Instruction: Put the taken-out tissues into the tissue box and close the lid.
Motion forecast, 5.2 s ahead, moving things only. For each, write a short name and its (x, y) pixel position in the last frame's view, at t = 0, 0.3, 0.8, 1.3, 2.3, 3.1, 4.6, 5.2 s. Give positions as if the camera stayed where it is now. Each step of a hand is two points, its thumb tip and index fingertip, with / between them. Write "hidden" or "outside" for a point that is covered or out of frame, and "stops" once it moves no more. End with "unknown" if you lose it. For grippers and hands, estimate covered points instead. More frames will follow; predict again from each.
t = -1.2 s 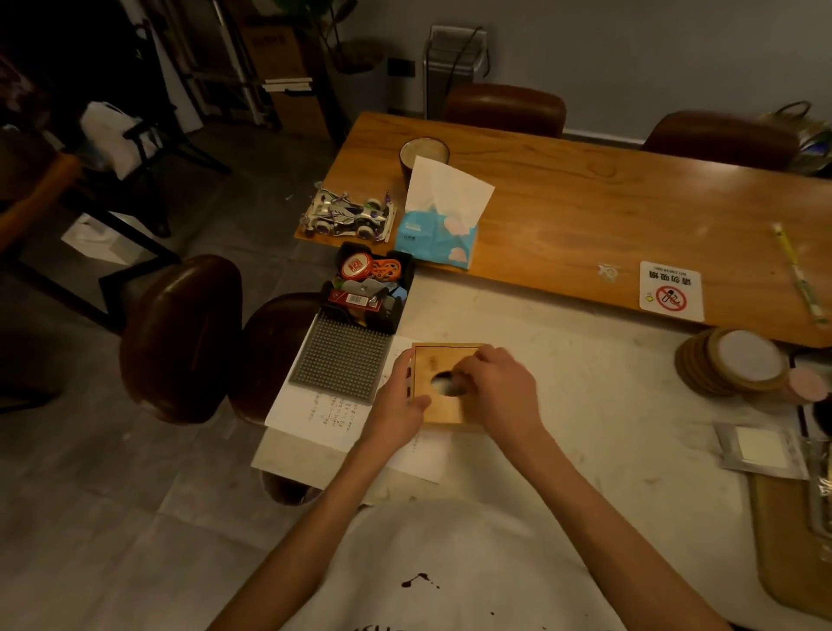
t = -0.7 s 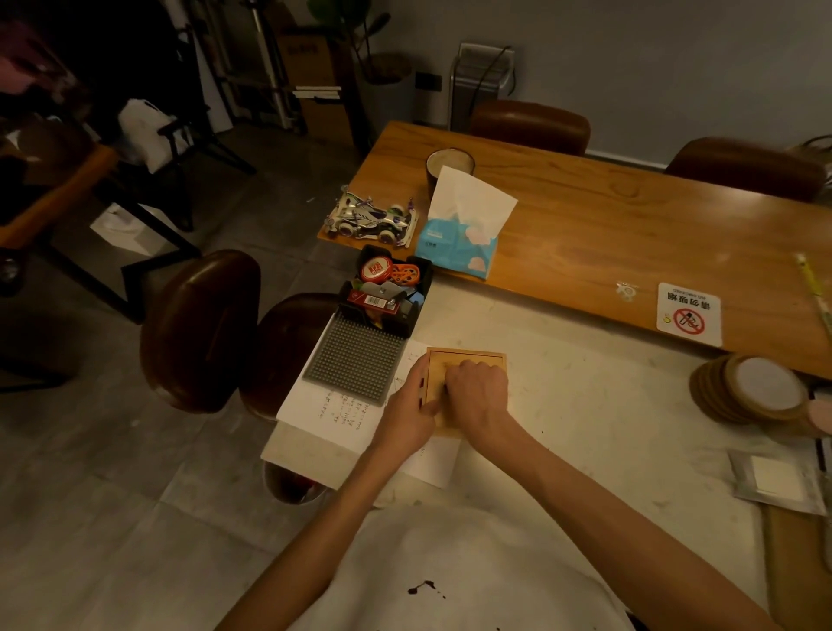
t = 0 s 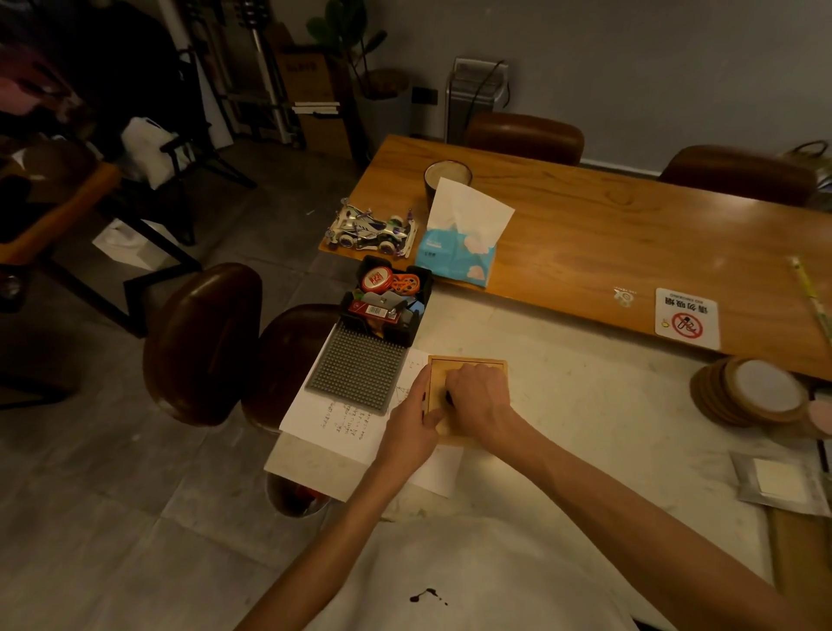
square wooden tissue box: (465, 397) (468, 399) (469, 399) (469, 399) (469, 399) (469, 399) (470, 401) (505, 376)
white tissue: (460, 396) (459, 395) (467, 394) (462, 389) (465, 383) (469, 382) (467, 384) (507, 363)
left hand: (440, 408)/(427, 363) (437, 415)/(443, 364) (458, 383)/(460, 381) (462, 373)/(467, 375) (455, 382)/(466, 377) (458, 379)/(464, 376) (447, 366)/(453, 355) (471, 342)/(471, 343)
right hand: (461, 385)/(462, 395) (478, 393)/(473, 397) (466, 404)/(469, 391) (469, 389)/(466, 387) (468, 397)/(475, 386) (481, 385)/(483, 386) (499, 372)/(489, 366) (563, 373)/(524, 361)

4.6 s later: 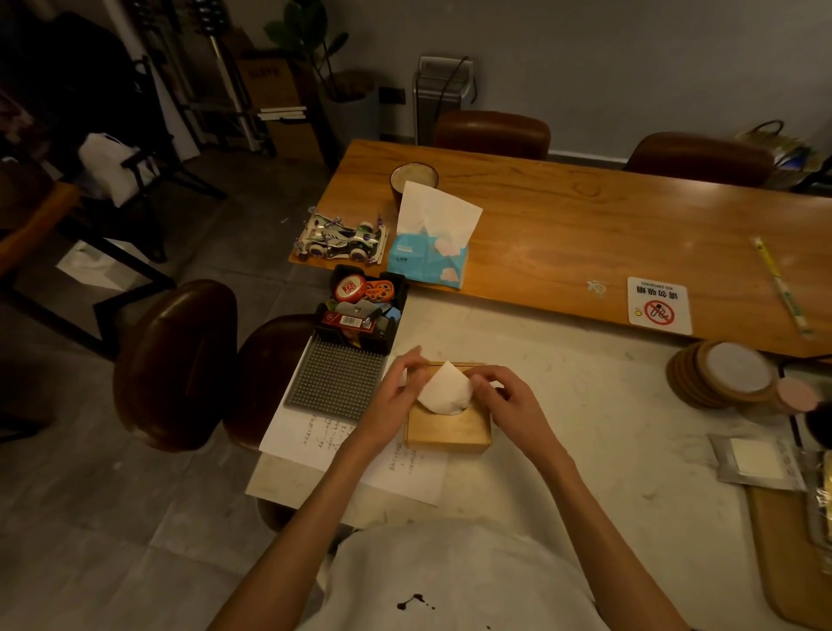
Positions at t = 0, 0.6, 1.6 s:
square wooden tissue box: (450, 406) (483, 379) (500, 322)
white tissue: (446, 389) (484, 365) (484, 365)
left hand: (424, 373)/(430, 360) (446, 348)/(448, 346) (484, 332)/(457, 309)
right hand: (477, 375)/(467, 370) (540, 372)/(500, 362) (519, 340)/(549, 324)

